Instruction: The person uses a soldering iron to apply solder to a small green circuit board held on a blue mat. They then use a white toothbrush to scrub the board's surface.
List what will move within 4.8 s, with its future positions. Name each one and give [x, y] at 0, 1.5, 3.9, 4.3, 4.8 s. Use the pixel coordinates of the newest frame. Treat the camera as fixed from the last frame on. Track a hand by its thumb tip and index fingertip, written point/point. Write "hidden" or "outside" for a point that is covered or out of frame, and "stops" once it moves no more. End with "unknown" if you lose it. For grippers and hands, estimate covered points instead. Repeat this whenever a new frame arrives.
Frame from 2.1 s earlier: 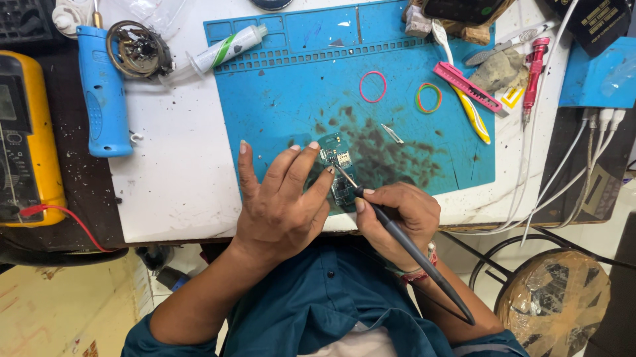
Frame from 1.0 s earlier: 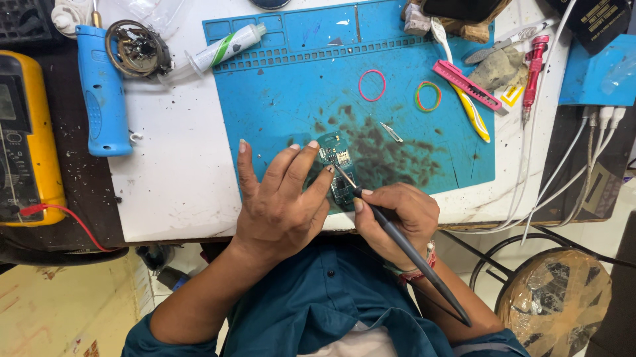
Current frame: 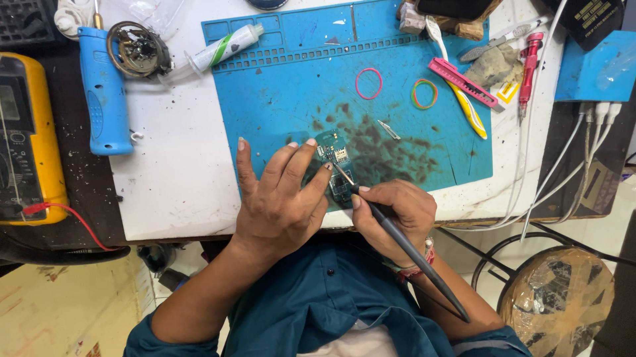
black soldering iron: [391, 229] [408, 225] hidden hidden hidden
small green circuit board: [336, 167] [337, 168] hidden [323, 169] [326, 165]
left hand: [323, 192]/[326, 168] [322, 192]/[326, 169] [276, 263]/[267, 255] [296, 209]/[280, 175] [339, 205]/[302, 134]
right hand: [357, 197]/[366, 193] [377, 193]/[390, 185] [124, 115]/[102, 81] [517, 63]/[503, 39] [523, 49]/[506, 32]

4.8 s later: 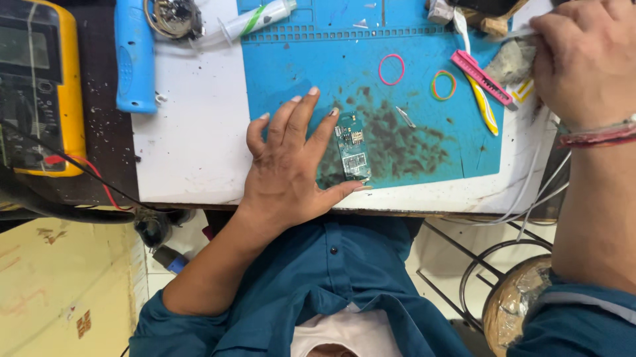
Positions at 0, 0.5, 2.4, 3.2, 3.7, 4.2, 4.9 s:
white toothbrush: [529, 33] [396, 148] [397, 138] [397, 138] [397, 138] [397, 138] [390, 138]
right hand: [550, 56]/[536, 38] [430, 158]/[407, 142] unknown

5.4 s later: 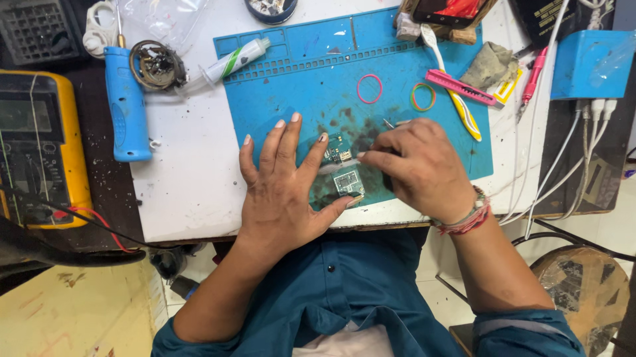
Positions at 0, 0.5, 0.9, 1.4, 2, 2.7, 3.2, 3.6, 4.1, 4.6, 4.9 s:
white toothbrush: [372, 155] [373, 154] [371, 151] [372, 146] [372, 146] [371, 149] [376, 154] [392, 148] [376, 155] [391, 148] [392, 145]
right hand: [387, 172]/[360, 160] [386, 170]/[361, 159] [386, 165]/[361, 151] [428, 59]/[455, 30] [418, 73]/[431, 60] [373, 169]/[347, 158] [374, 171]/[353, 160] [383, 172]/[361, 160] [376, 171]/[353, 158] stops

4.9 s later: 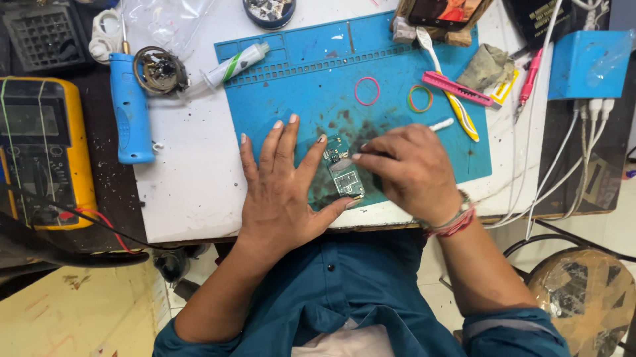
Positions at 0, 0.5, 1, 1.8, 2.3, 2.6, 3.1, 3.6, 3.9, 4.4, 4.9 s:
white toothbrush: [390, 146] [394, 144] [387, 146] [380, 148] [377, 156] [378, 151] [382, 152] [383, 148] [375, 156] [380, 155] [384, 148]
right hand: [373, 168]/[353, 158] [374, 169]/[354, 158] [369, 170]/[349, 159] [365, 167]/[345, 158] [361, 175]/[345, 162] [361, 175]/[343, 162] [362, 171]/[342, 163] stops

